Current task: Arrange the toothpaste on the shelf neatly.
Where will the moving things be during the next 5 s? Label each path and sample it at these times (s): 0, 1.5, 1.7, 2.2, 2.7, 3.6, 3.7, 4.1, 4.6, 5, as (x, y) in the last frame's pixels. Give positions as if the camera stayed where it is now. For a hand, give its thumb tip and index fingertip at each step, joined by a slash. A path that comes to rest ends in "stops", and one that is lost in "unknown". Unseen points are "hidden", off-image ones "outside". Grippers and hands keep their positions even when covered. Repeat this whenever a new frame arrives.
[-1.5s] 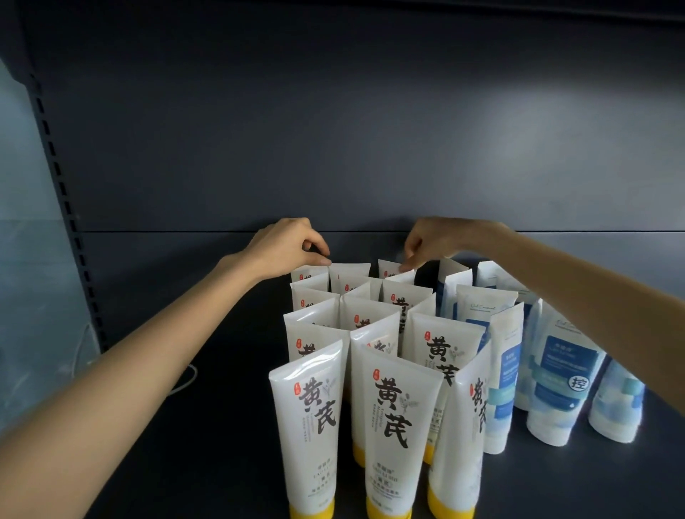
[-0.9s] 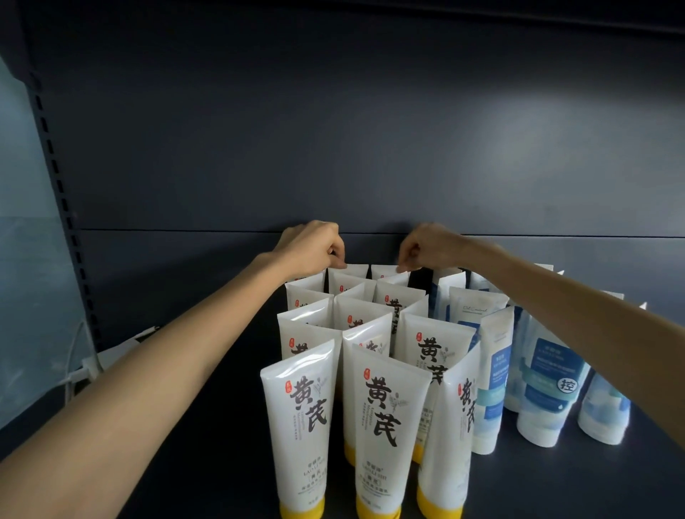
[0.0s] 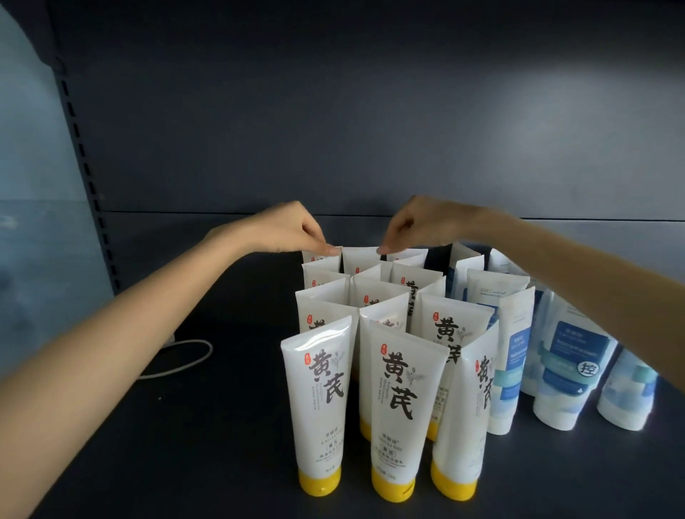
left hand: (340, 253)/(329, 255) (333, 260)/(330, 257) (348, 258)/(348, 255) (360, 260)/(350, 261) (357, 257)/(352, 256) (316, 272)/(311, 269) (314, 269)/(310, 267) (314, 269)/(312, 267) (352, 268)/(348, 263) (372, 269)/(365, 270)
right hand: (376, 248)/(385, 252) (382, 246)/(382, 247) (410, 253)/(407, 255) (412, 258)/(423, 258) (404, 255)/(408, 255) (372, 270)/(382, 273) (371, 269)/(382, 271) (374, 267)/(387, 272) (399, 274)/(405, 272) (409, 273)/(415, 275)

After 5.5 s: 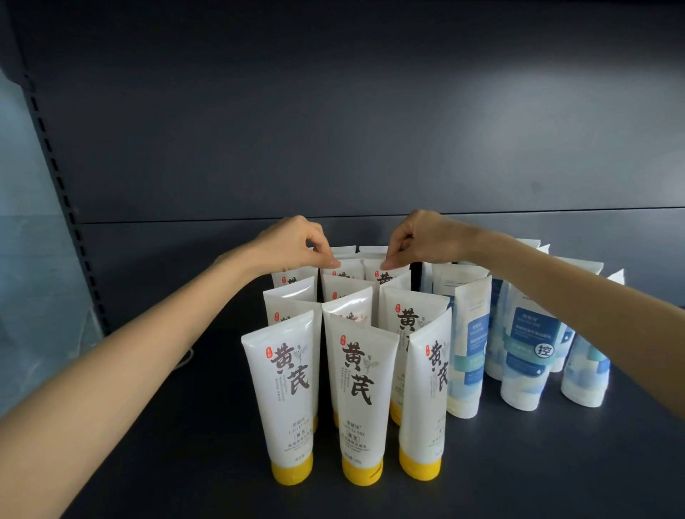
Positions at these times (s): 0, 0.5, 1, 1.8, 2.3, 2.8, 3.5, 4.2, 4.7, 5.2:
left hand: (342, 266)/(334, 268) (325, 267)/(321, 263) (310, 282)/(293, 290) (295, 284)/(288, 283) (295, 281)/(287, 281) (301, 283)/(296, 280) (343, 279)/(334, 280) (342, 279)/(336, 278) (300, 296)/(297, 296) (279, 297)/(275, 297)
right hand: (378, 266)/(384, 267) (373, 265)/(379, 266) (338, 278)/(345, 285) (344, 279)/(351, 280) (339, 274)/(348, 276) (341, 277)/(352, 280) (392, 282)/(402, 282) (396, 279)/(405, 280) (355, 294)/(356, 293) (341, 298)/(356, 298)

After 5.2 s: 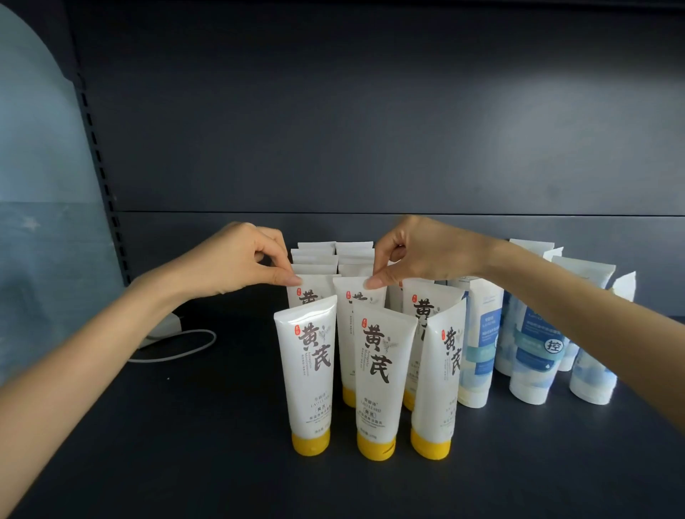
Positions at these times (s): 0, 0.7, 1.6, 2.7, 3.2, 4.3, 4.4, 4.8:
white tube with yellow cap: (308, 377) (308, 377) (308, 377) (308, 377) (308, 377) (303, 375) (303, 373) (306, 358)
white tube with yellow cap: (381, 380) (381, 380) (381, 380) (381, 380) (381, 380) (381, 379) (380, 377) (367, 358)
white tube with yellow cap: (428, 305) (428, 305) (425, 304) (416, 302) (417, 301) (419, 285) stops
left hand: (303, 283)/(299, 283) (298, 281)/(293, 281) (361, 287)/(354, 280) (370, 282)/(357, 287) (369, 283)/(356, 285) (300, 321)/(291, 308) (300, 319)/(289, 309) (306, 304)/(289, 302)
right hand: (361, 287)/(374, 288) (364, 285)/(385, 284) (405, 290)/(421, 290) (409, 291)/(420, 287) (415, 288)/(430, 288) (366, 318)/(397, 319) (363, 316)/(394, 315) (357, 302)/(378, 303)

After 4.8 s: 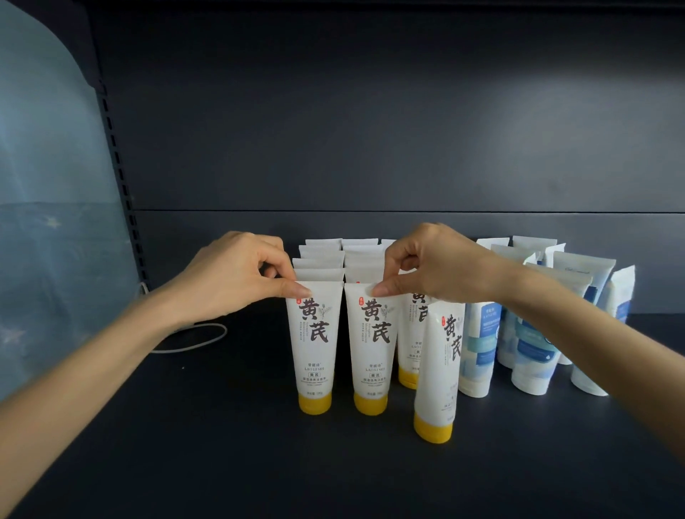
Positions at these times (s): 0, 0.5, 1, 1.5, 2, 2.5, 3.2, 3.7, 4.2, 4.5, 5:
white tube with yellow cap: (314, 347) (314, 347) (306, 335) stops
white tube with yellow cap: (439, 368) (439, 368) (441, 368) (437, 356) (427, 347) (417, 336) stops
left hand: (314, 293)/(298, 293) (321, 292)/(313, 286) (370, 290)/(365, 285) (370, 291)/(358, 290) (372, 289)/(360, 288) (386, 264)/(373, 268) (470, 218)/(464, 223) (453, 242)/(453, 240) (452, 242)/(439, 239) (449, 239)/(436, 238) (449, 236)/(439, 238)
right hand: (362, 292)/(382, 294) (378, 271)/(379, 281) (455, 298)/(440, 297) (439, 297)/(449, 298) (426, 287)/(439, 290) (443, 254)/(446, 264) (504, 206)/(499, 205) (500, 238)/(499, 233) (498, 244)/(503, 242) (493, 243)/(499, 241) (492, 242)/(498, 240)

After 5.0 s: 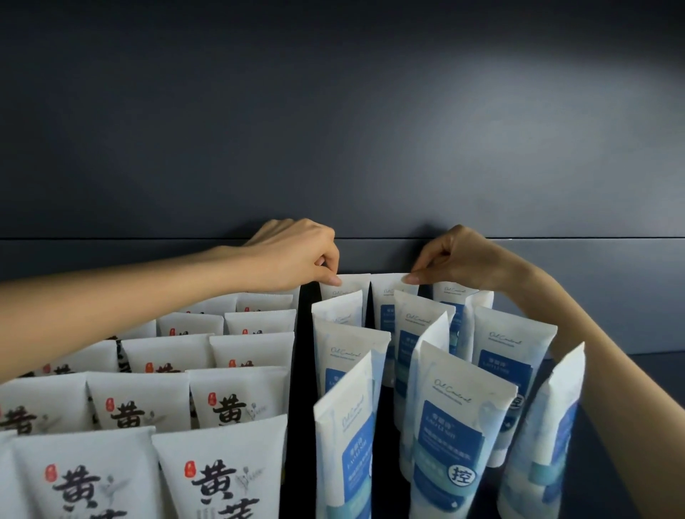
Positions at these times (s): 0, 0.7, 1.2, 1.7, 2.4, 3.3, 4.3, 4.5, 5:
blue and white tube: (337, 308) (337, 308) (339, 311) (342, 312) (347, 318) (355, 314) (385, 323) stops
blue and white tube: (418, 315) (418, 315) (418, 315) (418, 315) (422, 317) (419, 316) (439, 325) stops
blue and white tube: (478, 303) (478, 303) (478, 303) (478, 303) (478, 303) (478, 303) (478, 303) (480, 305) (460, 311)
blue and white tube: (348, 285) (363, 287) stops
blue and white tube: (393, 289) (408, 286) stops
blue and white tube: (452, 297) (457, 290) (458, 290) (455, 292) (473, 313) stops
left hand: (345, 275)/(331, 276) (359, 276)/(342, 279) (368, 301)/(335, 303) (359, 303)/(338, 306) (339, 310)/(319, 313) (341, 289)/(326, 294) (346, 293)/(336, 297) (349, 294)/(339, 298) (343, 294)/(334, 296)
right hand: (403, 281)/(410, 279) (449, 276)/(448, 274) (460, 285)/(467, 283) (457, 282)/(461, 280) (417, 297)/(421, 301) (404, 290)/(407, 294) (455, 285)/(447, 287) (479, 299)/(472, 298) (465, 293)/(474, 294)

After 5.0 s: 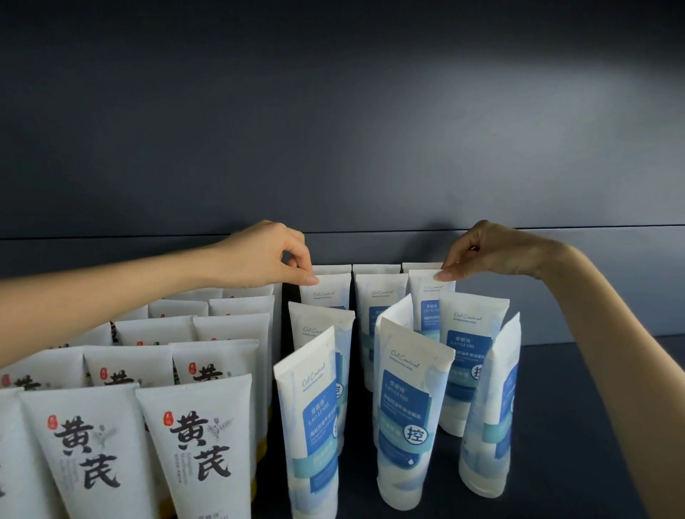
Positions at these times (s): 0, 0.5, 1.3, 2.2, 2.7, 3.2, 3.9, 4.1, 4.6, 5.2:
blue and white tube: (319, 326) (319, 326) (322, 329) (320, 318) (326, 312) stops
blue and white tube: (469, 353) (469, 353) (469, 353) (469, 353) (469, 353) (469, 353) (467, 356) (464, 354) (442, 344) (449, 346)
left hand: (321, 282)/(312, 285) (319, 282)/(312, 286) (308, 314)/(318, 307) (324, 308)/(302, 305) (329, 297)/(306, 297) (331, 297)/(313, 299) (338, 300)/(315, 299) (340, 305)/(316, 302) (339, 295)/(317, 298) (322, 269)/(313, 273)
right hand: (434, 279)/(442, 280) (435, 282)/(446, 287) (393, 320)/(386, 315) (394, 307)/(406, 307) (385, 293)/(396, 295) (390, 297)/(404, 299) (460, 316)/(466, 310) (449, 309)/(458, 304) (428, 295)/(449, 295) (431, 270)/(429, 271)

